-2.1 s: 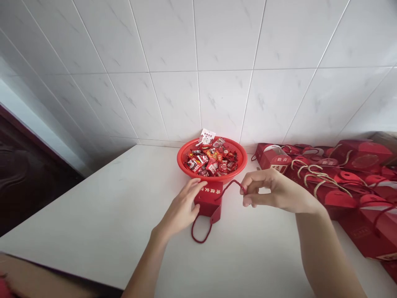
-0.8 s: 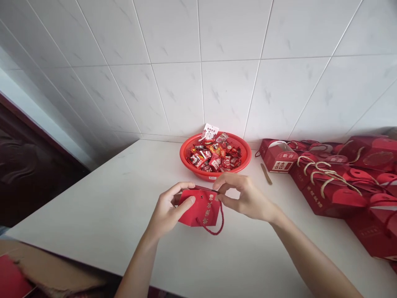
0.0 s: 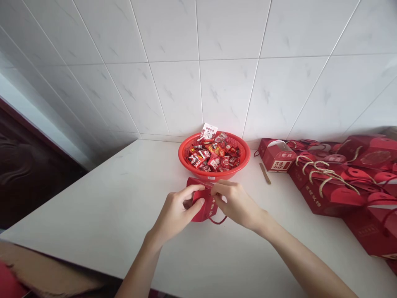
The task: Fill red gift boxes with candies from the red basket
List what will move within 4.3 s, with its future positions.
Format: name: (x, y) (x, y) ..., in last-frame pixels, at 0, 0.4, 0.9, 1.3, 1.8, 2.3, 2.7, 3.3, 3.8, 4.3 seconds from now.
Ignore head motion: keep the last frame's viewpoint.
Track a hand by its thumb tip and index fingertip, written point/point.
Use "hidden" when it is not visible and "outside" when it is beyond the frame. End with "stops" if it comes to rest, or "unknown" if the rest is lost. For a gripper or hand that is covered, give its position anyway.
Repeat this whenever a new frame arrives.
small red gift box: (202, 201) (203, 204) (195, 201) (192, 198) (189, 200) (193, 195) (194, 197) (193, 204) stops
red cord handle: (220, 222) (219, 224) (211, 226) (206, 223) (204, 224) (204, 222) (205, 222) (207, 216) stops
left hand: (202, 199)/(205, 191) (201, 198)/(207, 190) (198, 201)/(203, 198) (194, 199)/(197, 204) (188, 199)/(191, 199) (191, 200)/(197, 200) (190, 199)/(196, 196) (195, 201)/(193, 205) (199, 192)/(201, 199) (199, 190)/(202, 197)
right hand: (219, 194)/(215, 203) (218, 194)/(212, 201) (215, 199)/(208, 204) (211, 201)/(204, 205) (211, 201)/(205, 205) (207, 203)/(201, 207) (209, 200)/(203, 201) (212, 196)/(208, 196) (209, 197)/(204, 198) (207, 198)/(203, 198)

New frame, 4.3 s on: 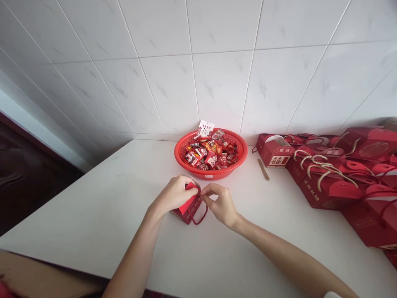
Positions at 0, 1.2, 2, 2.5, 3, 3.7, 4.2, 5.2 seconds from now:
red cord handle: (203, 217) (206, 222) (202, 222) (201, 224) (205, 222) (204, 224) (203, 222) (212, 206)
left hand: (196, 190)/(199, 196) (197, 189)/(199, 196) (196, 188)/(198, 194) (196, 188)/(198, 194) (188, 189)/(197, 193) (193, 197)/(196, 199) (192, 204)/(195, 206) (189, 199)/(199, 185)
right hand: (204, 197)/(200, 197) (199, 198)/(199, 199) (202, 197)/(197, 200) (201, 197)/(195, 198) (202, 197)/(197, 199) (200, 199)/(197, 201) (202, 199)/(200, 202) (210, 188)/(210, 192)

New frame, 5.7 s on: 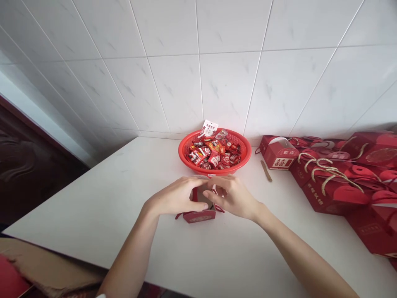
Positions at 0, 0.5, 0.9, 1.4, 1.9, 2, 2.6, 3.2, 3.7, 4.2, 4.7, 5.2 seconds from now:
small red gift box: (199, 205) (195, 204) (193, 204) (197, 204) (201, 204) (201, 204) (200, 202) (204, 202) (210, 199) stops
left hand: (205, 203)/(211, 196) (179, 192)/(189, 184) (177, 191)/(186, 185) (186, 198)/(193, 182) (201, 204)/(193, 178) (201, 204)/(194, 177) (202, 214)/(197, 177) (203, 218)/(198, 177) (210, 211)/(195, 171) (214, 157)/(213, 154) (221, 143)/(222, 142) (216, 153)/(214, 152)
right hand: (205, 193)/(209, 196) (220, 194)/(217, 190) (215, 194)/(216, 199) (201, 195)/(212, 192) (203, 206)/(213, 194) (203, 206)/(212, 192) (205, 212)/(212, 196) (214, 219)/(210, 189) (225, 206)/(219, 186) (230, 152)/(229, 155) (219, 146)/(221, 142) (233, 137)/(234, 139)

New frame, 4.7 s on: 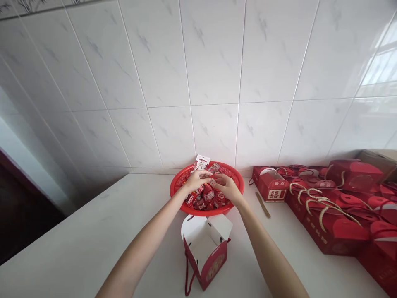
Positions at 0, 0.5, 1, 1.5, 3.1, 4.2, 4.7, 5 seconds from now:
bunch of red wrapped candies: hidden (228, 174) (239, 176) (238, 175) (223, 172) (211, 201) (203, 219) (198, 248)
small handful of wrapped candies: hidden hidden hidden (218, 171) (205, 165) (192, 206) (200, 269) hidden
left hand: (214, 179)/(215, 177) (210, 189)/(208, 188) (220, 188)/(225, 178) (223, 174)/(223, 174) (215, 162)/(214, 168) (198, 196)/(202, 201) (190, 254)/(193, 231) (183, 264)/(191, 234)
right hand: (212, 184)/(214, 179) (225, 174)/(226, 176) (240, 170)/(240, 172) (239, 170)/(239, 172) (224, 172)/(225, 171) (219, 204)/(215, 195) (208, 221)/(204, 216) (207, 246)/(211, 246)

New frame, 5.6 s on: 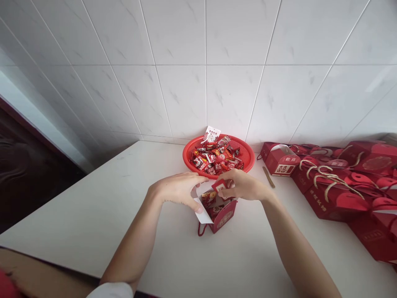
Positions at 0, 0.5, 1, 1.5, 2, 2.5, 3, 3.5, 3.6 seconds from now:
small red gift box: (216, 208) (216, 209) (221, 220) (221, 225) (222, 224) (223, 223) (234, 210) (232, 210) (231, 211)
red cord handle: hidden hidden hidden (246, 231) (246, 231) (249, 215) (248, 193) (240, 189) (240, 189)
bunch of red wrapped candies: (215, 199) (220, 224) (220, 224) (220, 224) hidden hidden hidden hidden hidden
left hand: (202, 212)/(214, 186) (200, 210)/(209, 185) (207, 231)/(219, 192) (220, 215)/(232, 199) (230, 214)/(221, 210) (226, 221)/(220, 203) (237, 196)/(230, 193) (217, 208)/(229, 193) (217, 209)/(230, 193)
right hand: (219, 192)/(216, 192) (228, 187)/(230, 183) (234, 222)/(233, 197) (226, 239)/(230, 228) (233, 219)/(233, 202) (246, 204)/(250, 216) (239, 200)/(246, 195) (238, 201)/(239, 203) (239, 201)/(238, 203)

